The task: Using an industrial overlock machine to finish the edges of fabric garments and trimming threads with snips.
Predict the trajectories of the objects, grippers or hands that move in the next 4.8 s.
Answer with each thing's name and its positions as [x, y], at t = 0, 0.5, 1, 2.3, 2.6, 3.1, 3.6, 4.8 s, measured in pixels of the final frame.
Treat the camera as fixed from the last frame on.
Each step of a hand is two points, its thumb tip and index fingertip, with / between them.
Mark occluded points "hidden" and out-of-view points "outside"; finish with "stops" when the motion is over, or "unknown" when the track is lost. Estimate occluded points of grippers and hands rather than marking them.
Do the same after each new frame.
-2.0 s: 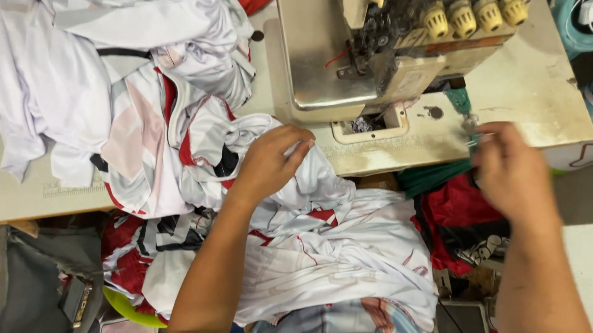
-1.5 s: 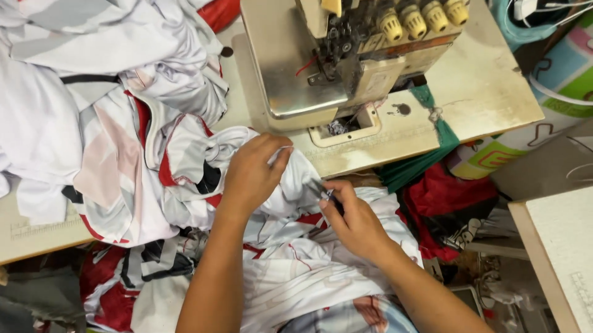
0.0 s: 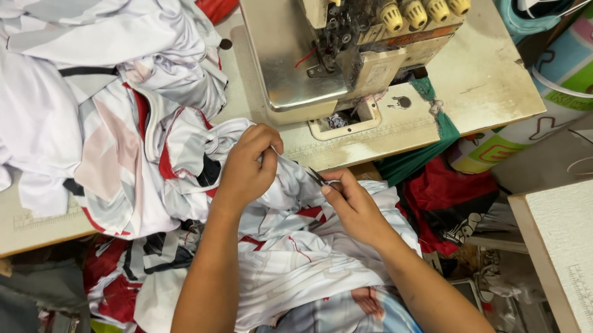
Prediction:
blue thread snips: [324, 182] [336, 183] [348, 234] [333, 233] [334, 235] [338, 235] [462, 77] [450, 86]
white jersey with red trim: [206, 171] [199, 174] [199, 206] [198, 199] [199, 199] [199, 199] [212, 179] [183, 138]
left hand: [267, 145]/[280, 155] [287, 182]/[282, 183] [286, 243]/[295, 244] [281, 235]/[278, 227] [285, 234]/[281, 225] [290, 233]/[287, 225] [282, 185]/[288, 164] unknown
right hand: [329, 189]/[323, 180] [341, 190]/[335, 179] [351, 242]/[338, 216] [323, 243]/[326, 217] [322, 245]/[323, 219] [324, 237]/[325, 220] [465, 91]/[470, 63] [345, 156]/[322, 121]

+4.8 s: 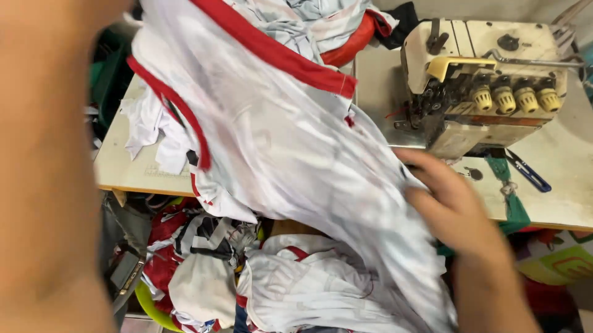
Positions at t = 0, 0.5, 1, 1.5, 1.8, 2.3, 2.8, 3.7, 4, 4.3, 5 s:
white jersey with red trim: [292, 148] [252, 140] [274, 155] [288, 163] [280, 179] [254, 157] [253, 163] [263, 160] [290, 177] [290, 181] [289, 188]
right hand: [415, 200]/[402, 167] [361, 194]/[351, 184] [373, 191]/[371, 165] [380, 178]/[376, 156] [351, 150]/[350, 144] [358, 180]/[355, 171] [369, 214]/[366, 210] [370, 229]/[363, 222] [389, 259]/[385, 252] [410, 271]/[412, 283] [427, 264]/[421, 265]

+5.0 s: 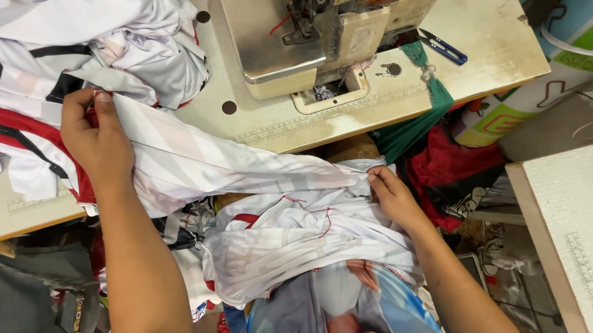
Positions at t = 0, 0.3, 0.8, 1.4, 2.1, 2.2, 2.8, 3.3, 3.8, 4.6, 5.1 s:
white jersey with red trim: [195, 159] [191, 159] [175, 162] [169, 159] [157, 109] [172, 118] [176, 92] [173, 65] [179, 65] [183, 66] [185, 86]
left hand: [99, 97]/[101, 94] [94, 97]/[92, 94] [77, 99]/[83, 98] [27, 107]/[36, 107] [256, 25]/[275, 28] [302, 50]/[308, 54] [300, 38]/[295, 35] [290, 26]/[293, 21] [292, 25]/[289, 19] [296, 29]/[293, 20] [291, 33]/[295, 23]
right hand: [372, 176]/[367, 180] [381, 160]/[378, 160] [388, 187]/[388, 186] [404, 172]/[404, 172] [343, 129]/[334, 106] [328, 105]/[327, 77] [314, 107]/[325, 97] [314, 93]/[313, 48] [325, 86]/[325, 61] [323, 65]/[314, 24] [323, 119]/[326, 125]

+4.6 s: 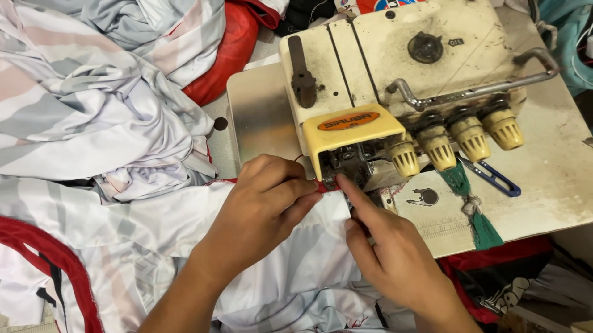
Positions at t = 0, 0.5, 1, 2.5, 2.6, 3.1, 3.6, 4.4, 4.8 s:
white jersey with red trim: [181, 245] [184, 250] [212, 253] [206, 264] [205, 258] [220, 252] [213, 260] [169, 241] [175, 240]
left hand: [320, 197]/[316, 187] [313, 198]/[318, 186] [293, 171]/[297, 158] [299, 192]/[303, 158] [292, 173]/[295, 140] [240, 151]/[241, 138] outside/[186, 309] [318, 224]/[315, 203] [297, 159]/[290, 128]
right hand: [350, 227]/[342, 176] [344, 273]/[348, 282] [339, 248]/[345, 262] [352, 284]/[345, 290] [347, 272]/[342, 281] [344, 236]/[337, 230] [344, 235]/[340, 226] [339, 256]/[340, 262] [340, 238]/[339, 248]

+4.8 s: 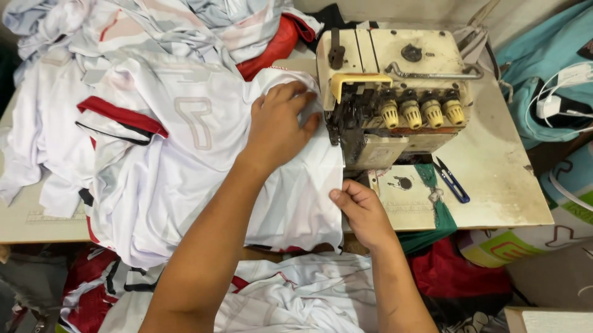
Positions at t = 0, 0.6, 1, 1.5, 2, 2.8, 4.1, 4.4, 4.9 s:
blue thread snips: [452, 181] [452, 181] [452, 181] [452, 181] [452, 181] [452, 181] [452, 181] [453, 185] [411, 181]
white jersey with red trim: [213, 162] [214, 168] [203, 167] [207, 154] [212, 156] [218, 148] [182, 149] [174, 154] [168, 158]
left hand: [317, 119]/[316, 98] [308, 96]/[312, 77] [287, 84]/[290, 61] [197, 205]/[216, 185] [332, 273]/[343, 269] [265, 191]/[253, 169] [314, 137]/[322, 132] [290, 124]/[297, 117] [270, 149]/[274, 130]
right hand: [335, 193]/[332, 201] [337, 187]/[332, 195] [337, 182]/[329, 191] [334, 192]/[325, 192] [334, 219]/[340, 224] [343, 196]/[345, 205] [408, 178]/[411, 179] [450, 200]/[458, 189] [414, 190]/[404, 171]

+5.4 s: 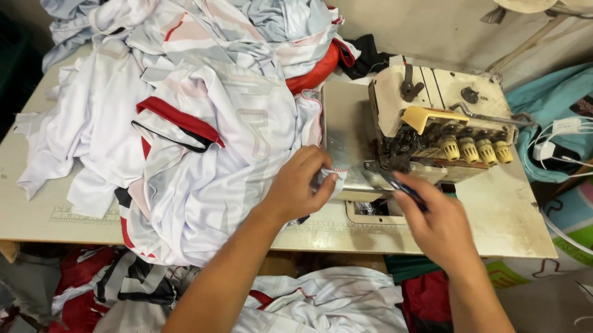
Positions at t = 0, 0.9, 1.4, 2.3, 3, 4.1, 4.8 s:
blue thread snips: [404, 189] [478, 215] stops
white jersey with red trim: [227, 166] [236, 181] [254, 202] [304, 226] [282, 212] [301, 169] [295, 180]
left hand: [333, 175]/[331, 171] [301, 115]/[309, 85] [297, 135]/[308, 133] [284, 111]/[273, 124] [388, 188]/[388, 180] [382, 159]/[382, 156] [383, 166]/[382, 159]
right hand: [399, 196]/[395, 175] [336, 248]/[336, 245] [338, 313]/[338, 306] [432, 248]/[423, 243] [384, 241]/[378, 224] [396, 208]/[382, 187] [380, 228]/[380, 208]

